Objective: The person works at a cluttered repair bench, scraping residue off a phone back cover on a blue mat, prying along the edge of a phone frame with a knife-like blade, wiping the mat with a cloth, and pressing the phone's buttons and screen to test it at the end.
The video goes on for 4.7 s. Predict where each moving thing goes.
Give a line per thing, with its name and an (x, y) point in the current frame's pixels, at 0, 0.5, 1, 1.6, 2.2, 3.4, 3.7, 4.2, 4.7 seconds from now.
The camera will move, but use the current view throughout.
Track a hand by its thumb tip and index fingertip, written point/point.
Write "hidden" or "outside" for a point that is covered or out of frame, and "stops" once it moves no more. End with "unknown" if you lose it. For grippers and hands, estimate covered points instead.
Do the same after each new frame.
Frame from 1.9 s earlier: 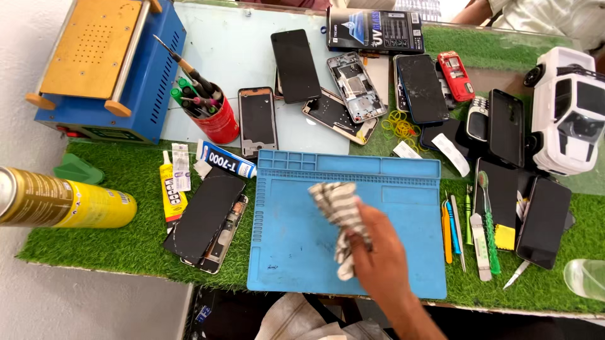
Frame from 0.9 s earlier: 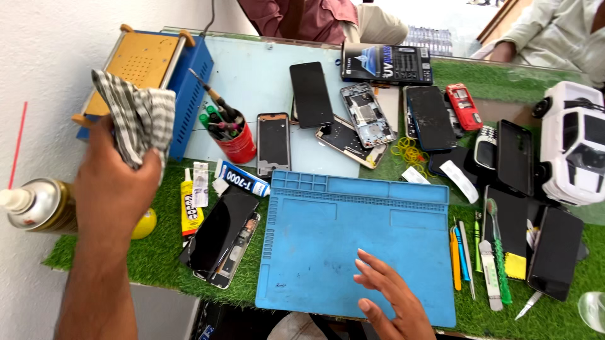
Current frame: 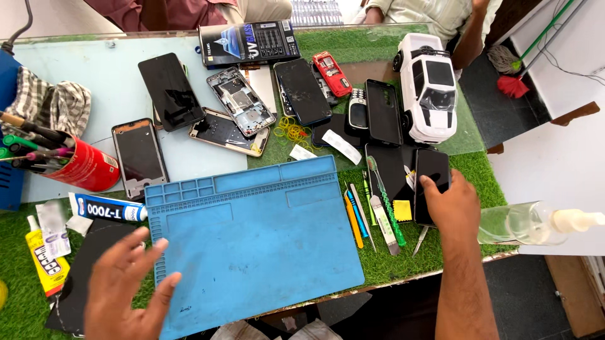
rose-gold smartphone: (432, 184) (434, 201) (299, 261) (307, 266) (313, 266) (313, 247) (317, 248) (305, 260) (293, 271)
left hand: (177, 276)/(161, 245) (246, 305)/(247, 281) (260, 246)/(271, 234) (266, 275)/(275, 261) (263, 260)/(264, 257) (238, 178)/(240, 169) (240, 180)/(245, 174) (274, 261)/(276, 241) (262, 276)/(262, 265)
right hand: (424, 180)/(451, 171) (430, 200)/(439, 183) (344, 225)/(307, 240) (357, 257)/(344, 245) (354, 260)/(339, 250) (344, 246)/(331, 235) (347, 246)/(332, 235) (332, 273)/(320, 247) (323, 272)/(317, 240)

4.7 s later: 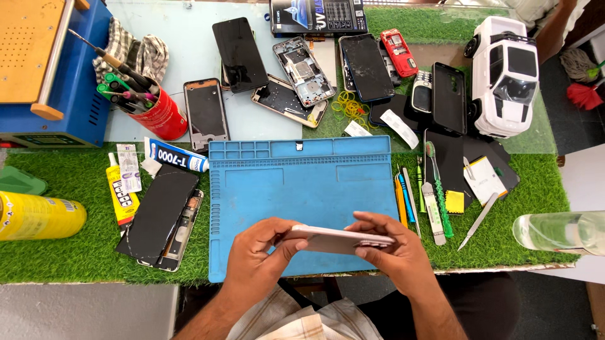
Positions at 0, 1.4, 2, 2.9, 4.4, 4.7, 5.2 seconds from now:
rose-gold smartphone: (338, 240) (333, 263) (334, 248) (336, 250) (341, 247) (340, 245) (326, 258)
left hand: (302, 243)/(303, 233) (326, 270)/(311, 225) (345, 258)/(330, 202) (360, 254)/(367, 205) (367, 253)/(374, 206) (366, 251)/(372, 206) (314, 237)/(352, 198)
right hand: (358, 251)/(355, 220) (358, 256)/(363, 223) (333, 270)/(338, 248) (368, 279)/(360, 247) (377, 272)/(365, 244) (373, 271)/(368, 242) (327, 310)/(339, 270)

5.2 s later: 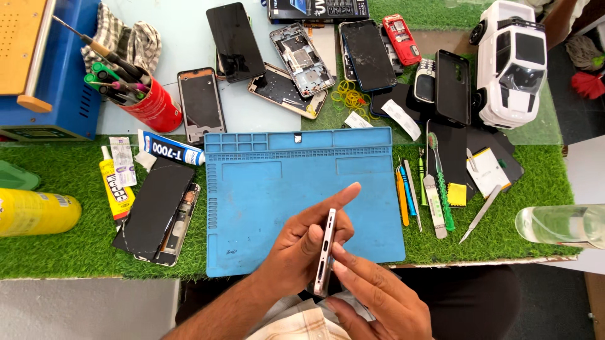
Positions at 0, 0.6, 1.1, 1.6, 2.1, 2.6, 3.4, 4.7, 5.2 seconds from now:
rose-gold smartphone: (325, 253) (324, 243) (290, 261) (335, 262) (352, 278) (345, 275) (332, 222) (374, 208) (363, 209)
left hand: (313, 233)/(352, 192) (306, 201)/(343, 182) (242, 206)/(278, 255) (313, 237)/(354, 228) (336, 282)/(347, 225) (328, 272)/(342, 223) (337, 236)/(313, 185) (297, 234)/(303, 222) (359, 255)/(358, 242)
right hand: (327, 305)/(339, 265) (320, 297)/(331, 257) (341, 258)/(327, 240) (362, 226)/(351, 210) (360, 247)/(362, 201) (355, 251)/(359, 204) (341, 261)/(344, 220) (385, 213)/(389, 199) (382, 225)/(375, 204)

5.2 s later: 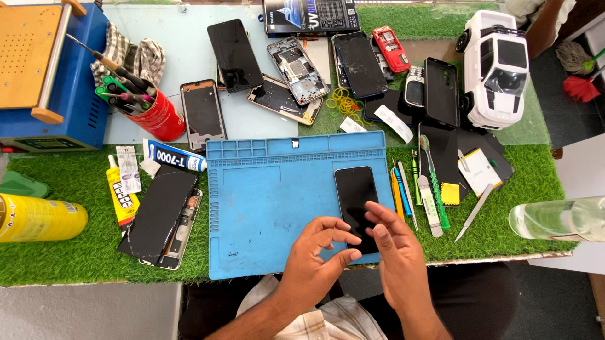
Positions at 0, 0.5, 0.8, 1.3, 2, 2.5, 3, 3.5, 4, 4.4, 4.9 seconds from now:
small yellow cleaning cloth: (450, 194) (450, 194) (450, 194) (450, 194) (447, 192) (467, 189) stops
left hand: (358, 255)/(357, 243) (354, 248)/(355, 238) (350, 244)/(349, 237) (355, 250)/(351, 244) (323, 241)/(326, 232) (330, 244)/(327, 241) (343, 246)/(335, 243) (253, 310)/(255, 302) (234, 295)/(238, 285) (216, 321)/(223, 305) outside/(204, 331)
right hand: (379, 225)/(372, 206) (364, 236)/(356, 212) (360, 235)/(362, 209) (377, 222)/(377, 200) (446, 196)/(453, 185) (479, 185)/(480, 183) (411, 211)/(420, 214) (389, 223)/(391, 220) (250, 331)/(244, 331) outside outside

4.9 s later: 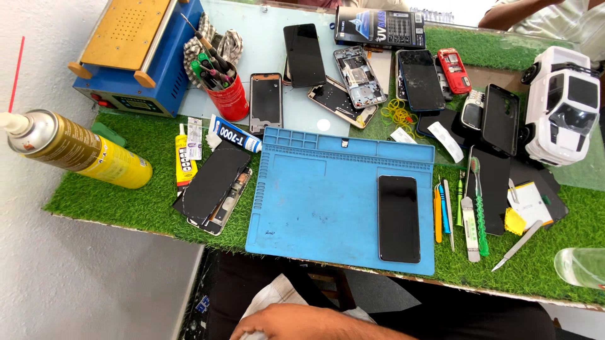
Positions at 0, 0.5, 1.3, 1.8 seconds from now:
black smartphone in dark case: hidden (296, 279) (340, 240) (376, 234)
left hand: (201, 321)/(216, 307) (245, 264)/(271, 263) (316, 187)/(356, 233) (346, 229)/(374, 225)
right hand: outside/(238, 338) (312, 318)/(291, 260) (381, 263)/(354, 211) (414, 251)/(420, 193)

